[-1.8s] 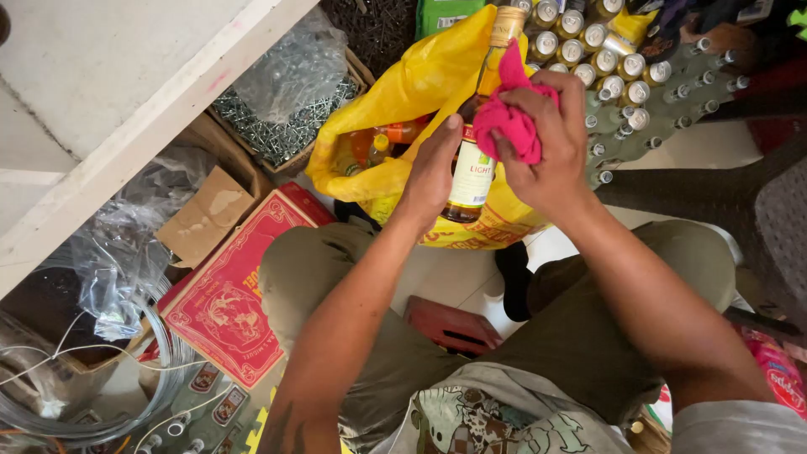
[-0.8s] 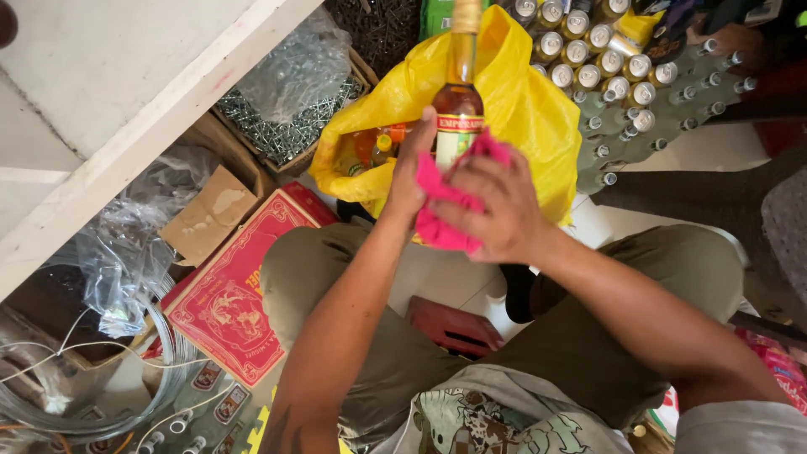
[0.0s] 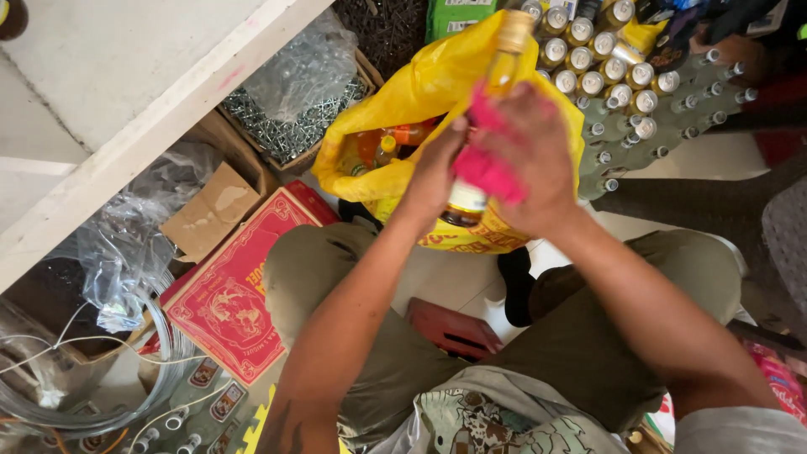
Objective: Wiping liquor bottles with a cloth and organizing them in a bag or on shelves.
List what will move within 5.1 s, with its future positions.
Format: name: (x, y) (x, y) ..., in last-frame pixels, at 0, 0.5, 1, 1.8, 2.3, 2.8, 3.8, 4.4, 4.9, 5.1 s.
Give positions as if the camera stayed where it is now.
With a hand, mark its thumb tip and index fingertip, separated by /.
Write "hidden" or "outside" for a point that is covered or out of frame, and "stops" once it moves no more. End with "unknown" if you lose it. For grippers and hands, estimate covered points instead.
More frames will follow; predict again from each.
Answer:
Emperador brandy bottle with gold cap: (484, 132) (469, 116) (496, 143) (494, 139) (513, 143) (487, 116) (507, 147) (509, 151) (485, 139) (518, 160)
pink cloth: (489, 151) (463, 190) (514, 133) (510, 132) (547, 116) (478, 188) (535, 127) (537, 116) (482, 169) (571, 104)
left hand: (459, 123)/(489, 121) (454, 99)/(476, 109) (478, 132)/(500, 149) (469, 129)/(500, 131) (490, 142)/(511, 143) (457, 124)/(471, 111) (487, 141)/(515, 121) (484, 143)/(498, 162) (475, 148)/(486, 117) (489, 163)/(501, 157)
right hand: (470, 160)/(459, 146) (451, 230)/(435, 195) (498, 152)/(497, 109) (495, 153)/(498, 118) (541, 123)/(538, 97) (467, 252)/(441, 193) (526, 143)/(530, 112) (524, 114)/(537, 80) (462, 179)/(469, 145) (564, 105)/(605, 52)

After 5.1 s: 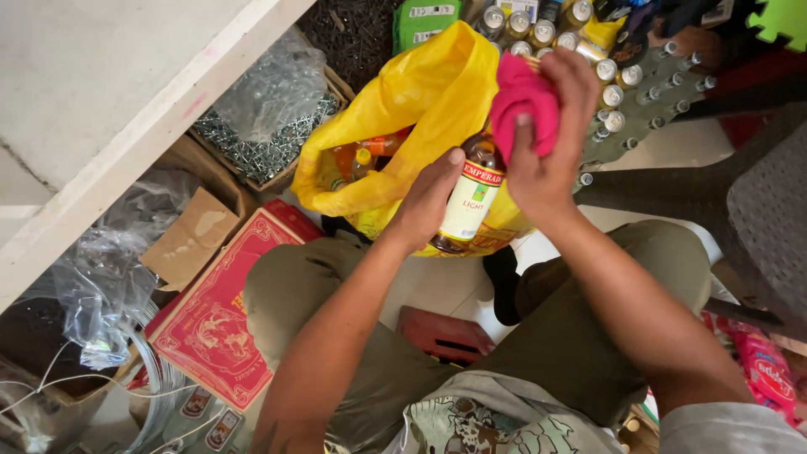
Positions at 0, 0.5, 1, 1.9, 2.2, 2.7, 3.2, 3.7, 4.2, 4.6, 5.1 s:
Emperador brandy bottle with gold cap: (484, 164) (476, 179) (492, 182) (496, 171) (426, 124) (466, 152) (500, 177) (497, 162) (445, 146) (418, 129) (417, 127)
pink cloth: (523, 107) (522, 126) (551, 114) (572, 96) (456, 210) (494, 145) (573, 100) (576, 94) (519, 148) (510, 125) (469, 142)
left hand: (456, 169)/(468, 163) (463, 190)/(490, 200) (497, 210)/(505, 205) (491, 186)/(505, 169) (420, 108)/(439, 113) (459, 140)/(477, 152) (482, 171)/(507, 191) (474, 155)/(496, 154) (413, 140)/(465, 143) (380, 123)/(433, 145) (375, 121)/(440, 141)
right hand: (518, 109)/(547, 57) (498, 146)/(533, 59) (516, 126)/(561, 51) (584, 83)/(576, 61) (438, 218)/(437, 170) (494, 142)/(511, 72) (595, 74)/(565, 35) (602, 80)/(596, 138) (553, 113)/(491, 90) (584, 85)/(547, 79) (488, 134)/(467, 117)

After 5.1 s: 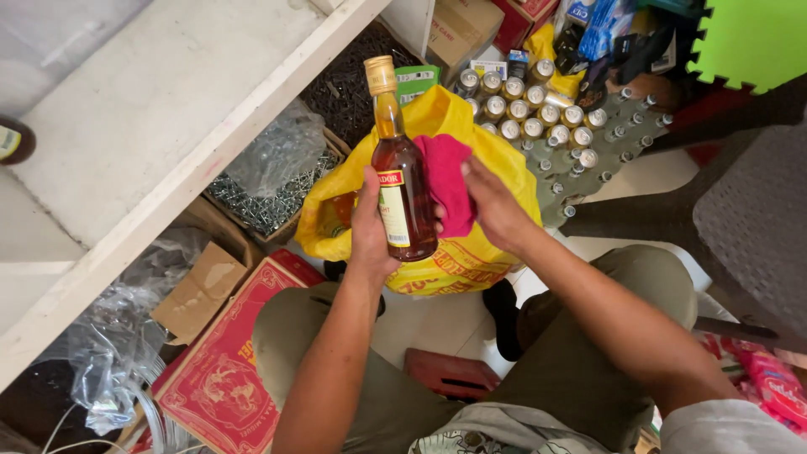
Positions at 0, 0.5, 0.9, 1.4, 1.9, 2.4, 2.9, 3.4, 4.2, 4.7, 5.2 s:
Emperador brandy bottle with gold cap: (398, 170) (368, 162) (385, 170) (414, 180) (391, 173) (412, 179) (417, 184) (390, 181) (400, 176) (461, 216) (462, 221)
pink cloth: (448, 180) (453, 178) (514, 158) (452, 190) (411, 236) (441, 200) (443, 186) (471, 182) (476, 179) (505, 172) (502, 170)
left hand: (362, 168)/(420, 180) (326, 164)/(390, 168) (348, 167)/(401, 159) (381, 175)/(426, 178) (362, 170)/(392, 171) (382, 172)/(419, 185) (390, 173)/(426, 185) (362, 169)/(401, 173) (387, 175)/(420, 180) (466, 242)/(476, 236) (475, 251)/(474, 239)
right hand: (463, 172)/(444, 159) (472, 207)/(464, 168) (501, 190)/(509, 164) (450, 203)/(445, 168) (400, 251)/(422, 229) (430, 209)/(448, 193) (426, 196)/(450, 183) (469, 186)/(476, 160) (479, 158)/(468, 167) (480, 190)/(472, 149) (477, 182)/(468, 155)

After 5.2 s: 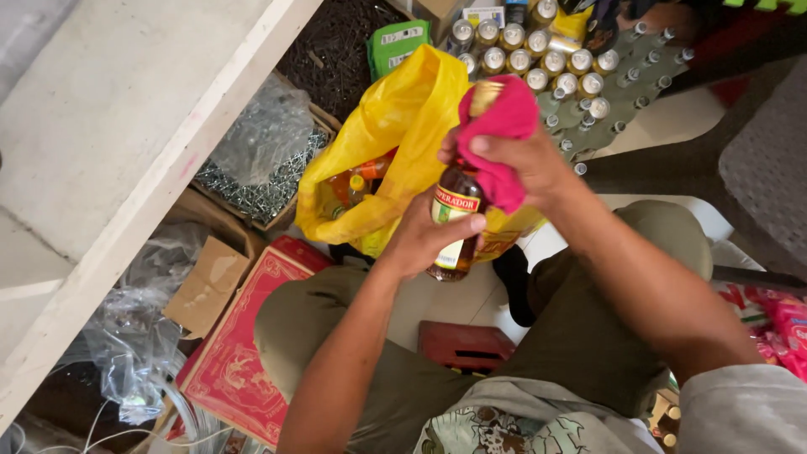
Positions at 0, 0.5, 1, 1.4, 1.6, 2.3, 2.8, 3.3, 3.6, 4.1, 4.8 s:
Emperador brandy bottle with gold cap: (460, 193) (457, 192) (456, 192) (450, 181) (464, 190) (473, 196) (499, 141) (529, 110) (507, 104) (501, 92) (467, 48)
pink cloth: (501, 132) (538, 96) (477, 148) (472, 138) (490, 142) (500, 107) (579, 111) (610, 134) (571, 162) (542, 93) (507, 66)
left hand: (476, 224)/(475, 211) (472, 231)/(470, 193) (459, 225)/(475, 216) (472, 209)/(458, 196) (473, 216)/(478, 215) (475, 211)/(491, 210) (494, 134)/(511, 136) (514, 106)/(544, 92) (486, 95)/(511, 100) (485, 92)/(497, 85) (443, 27)/(476, 37)
right hand: (473, 148)/(463, 118) (567, 85)/(519, 74) (485, 181)/(454, 160) (459, 148)/(456, 127) (467, 134)/(476, 126) (533, 89)/(499, 94) (584, 102)/(567, 117) (611, 142)/(605, 137) (543, 176)/(562, 157) (525, 86)/(565, 34) (496, 59)/(518, 28)

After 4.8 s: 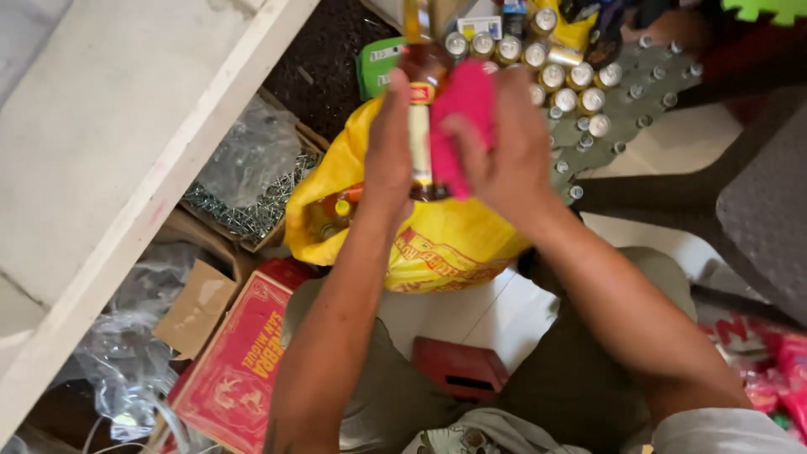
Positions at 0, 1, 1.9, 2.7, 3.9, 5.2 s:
Emperador brandy bottle with gold cap: (425, 98) (432, 108) (420, 109) (438, 125) (417, 122) (473, 145)
pink cloth: (464, 124) (452, 194) (437, 188) (492, 138) (470, 166) (531, 112)
left hand: (393, 80)/(437, 83) (403, 93)/(439, 85) (387, 98)/(415, 62) (407, 108)/(437, 72) (400, 108)/(421, 87) (455, 132)/(487, 126)
right hand: (452, 115)/(473, 84) (433, 207)/(463, 179) (413, 200)/(450, 172) (487, 119)/(487, 107) (447, 170)/(470, 134) (526, 90)/(518, 83)

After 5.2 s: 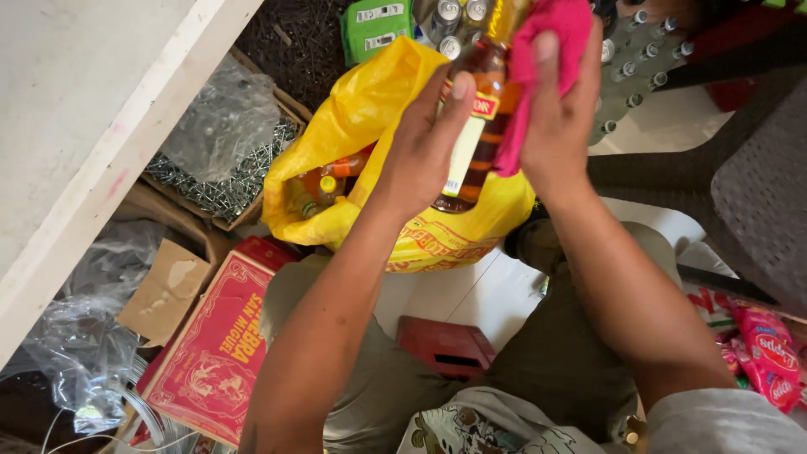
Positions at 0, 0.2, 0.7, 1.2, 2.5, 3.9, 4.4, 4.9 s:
Emperador brandy bottle with gold cap: (479, 103) (493, 110) (492, 111) (498, 100) (505, 100) (439, 82) (461, 98) (442, 89)
pink cloth: (546, 66) (563, 67) (528, 45) (544, 43) (548, 48) (486, 74) (511, 56) (467, 115)
left hand: (464, 85)/(493, 83) (469, 86)/(515, 102) (467, 73)/(520, 112) (522, 125)/(497, 82) (523, 123)/(499, 116) (401, 56)/(450, 49) (425, 66)/(470, 120) (401, 62)/(440, 118)
right hand: (544, 39)/(532, 31) (578, 13)/(533, 28) (546, 65)/(520, 52) (539, 41)/(546, 27) (594, 13)/outside (472, 119)/(499, 27) (482, 74)/(507, 31) (454, 139)/(478, 114)

